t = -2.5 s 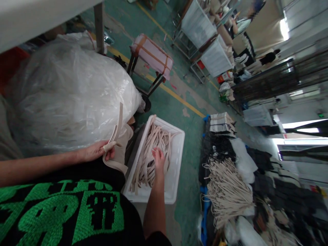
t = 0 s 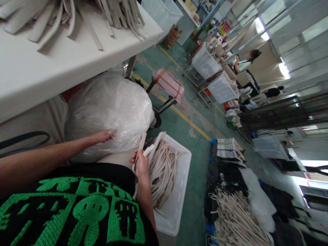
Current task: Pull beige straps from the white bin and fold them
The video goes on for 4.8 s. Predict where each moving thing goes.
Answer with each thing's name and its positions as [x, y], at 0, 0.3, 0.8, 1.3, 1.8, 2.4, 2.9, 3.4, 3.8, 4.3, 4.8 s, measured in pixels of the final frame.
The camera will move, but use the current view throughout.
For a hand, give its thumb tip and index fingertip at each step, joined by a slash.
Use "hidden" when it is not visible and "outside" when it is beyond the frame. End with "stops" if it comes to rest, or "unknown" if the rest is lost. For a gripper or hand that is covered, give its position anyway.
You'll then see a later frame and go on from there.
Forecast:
beige strap: [139, 152] [138, 151] [139, 148] [121, 129] [122, 128] [143, 103] [147, 116] [151, 117] [151, 117] [148, 141] [132, 149]
small cream thread snips: [149, 150] [147, 150] [149, 146] [132, 129] [133, 130] [152, 104] [158, 98] [169, 96] [168, 96] [164, 123] [142, 154]
translucent plastic strip: hidden hidden [120, 126] [112, 134] [116, 126] [126, 134] [130, 130] [135, 124] [133, 123] [113, 131] [116, 133]
left hand: [118, 133]/[114, 139] [109, 144]/[109, 145] [119, 129]/[116, 131] [114, 139]/[110, 142] [115, 133]/[118, 130] [117, 153]/[114, 151] [118, 155]/[117, 154] [119, 151]/[117, 155] [115, 148]/[109, 149] [118, 127]/[111, 132] [116, 128]/[118, 131]
right hand: [138, 148]/[135, 153] [136, 149]/[133, 153] [139, 144]/[135, 151] [118, 129]/[116, 132] [120, 129]/[118, 133] [140, 104]/[137, 107] [148, 97]/[144, 98] [159, 94]/[155, 94] [159, 94]/[155, 93] [155, 120]/[151, 121] [135, 151]/[130, 156]

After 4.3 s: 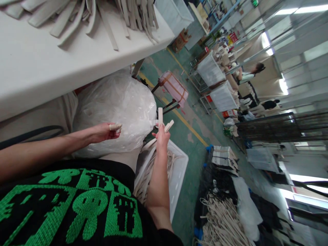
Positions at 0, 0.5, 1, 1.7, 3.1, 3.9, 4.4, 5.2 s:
beige strap: [152, 142] [137, 149] [132, 152] [149, 160] [147, 158] [147, 157] [146, 156] [170, 156]
small cream thread snips: [169, 126] [146, 155] [140, 163] [151, 168] [144, 170] [147, 170] [149, 167] [168, 168]
translucent plastic strip: [120, 130] [123, 132] [130, 139] [153, 148] hidden hidden hidden hidden
left hand: [125, 127]/[118, 130] [123, 127]/[125, 130] [131, 134]/[130, 137] [156, 161]/[150, 164] [157, 160]/[151, 159] [154, 159]/[149, 159] [152, 155]/[147, 156] [152, 155]/[145, 168]
right hand: [160, 123]/[156, 124] [140, 151]/[134, 156] [136, 160]/[130, 167] [148, 165]/[138, 166] [141, 163]/[130, 166] [143, 162]/[132, 164] [144, 162]/[133, 163] [160, 160]/[154, 156]

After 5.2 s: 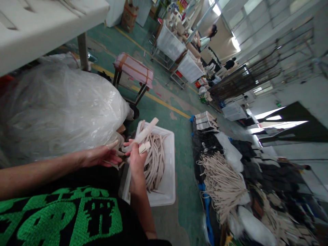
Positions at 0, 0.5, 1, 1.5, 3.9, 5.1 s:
beige strap: [142, 136] [113, 156] [112, 148] [115, 136] hidden hidden
small cream thread snips: [144, 147] [132, 176] [127, 148] [134, 142] [175, 153] [116, 141]
left hand: [123, 142]/[122, 158] [110, 115]/[116, 116] unknown
right hand: [132, 143]/[126, 143] [117, 183]/[114, 194] [114, 149]/[107, 154] [124, 139]/[120, 144] [172, 152]/[167, 155] [107, 143]/[102, 147]

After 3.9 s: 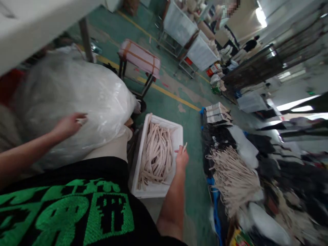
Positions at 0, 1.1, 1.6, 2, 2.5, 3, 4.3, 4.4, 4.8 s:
beige strap: hidden [121, 139] [101, 113] [127, 134] [139, 133] [128, 158] [126, 133] stops
small cream thread snips: [184, 147] [123, 134] [100, 119] [150, 99] [144, 100] [101, 120] [123, 104] [124, 105] [122, 103]
translucent plastic strip: hidden [87, 105] [85, 125] [102, 117] [69, 90] [65, 96] [101, 124] stops
left hand: [87, 123]/[88, 121] [90, 113]/[88, 119] [88, 128]/[88, 136] unknown
right hand: [180, 147]/[176, 149] [114, 136]/[109, 141] [80, 117]/[87, 127] [132, 95]/[132, 103] [133, 101]/[133, 101] [101, 125]/[104, 124] [109, 104]/[110, 108] stops

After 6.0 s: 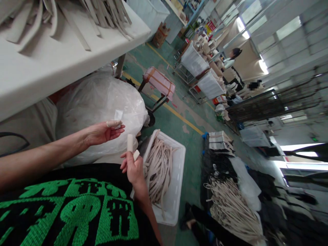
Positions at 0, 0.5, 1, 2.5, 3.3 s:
beige strap: [130, 146] [126, 144] [132, 145] [144, 141] [146, 140]
small cream thread snips: [136, 155] [130, 153] [136, 154] [143, 155] [143, 153]
translucent plastic strip: [118, 116] [126, 121] [129, 122] hidden hidden
left hand: [120, 125]/[121, 124] [128, 132]/[129, 132] [129, 131]/[132, 130] [147, 147]/[141, 152] [146, 149]/[136, 155]
right hand: [127, 150]/[119, 159] [123, 150]/[117, 157] [130, 149]/[120, 156] [138, 150]/[126, 157] [137, 147]/[123, 151]

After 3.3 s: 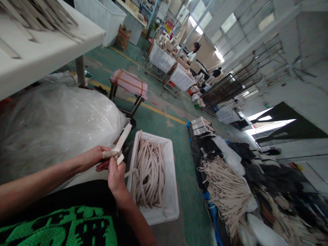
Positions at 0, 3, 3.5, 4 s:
beige strap: [120, 144] [98, 137] [81, 191] [82, 152]
small cream thread snips: [120, 159] hidden [113, 162] [114, 153]
right hand: [111, 155]/[96, 165] [137, 144]/[135, 144] [103, 163]/[95, 168] [103, 154]/[99, 155]

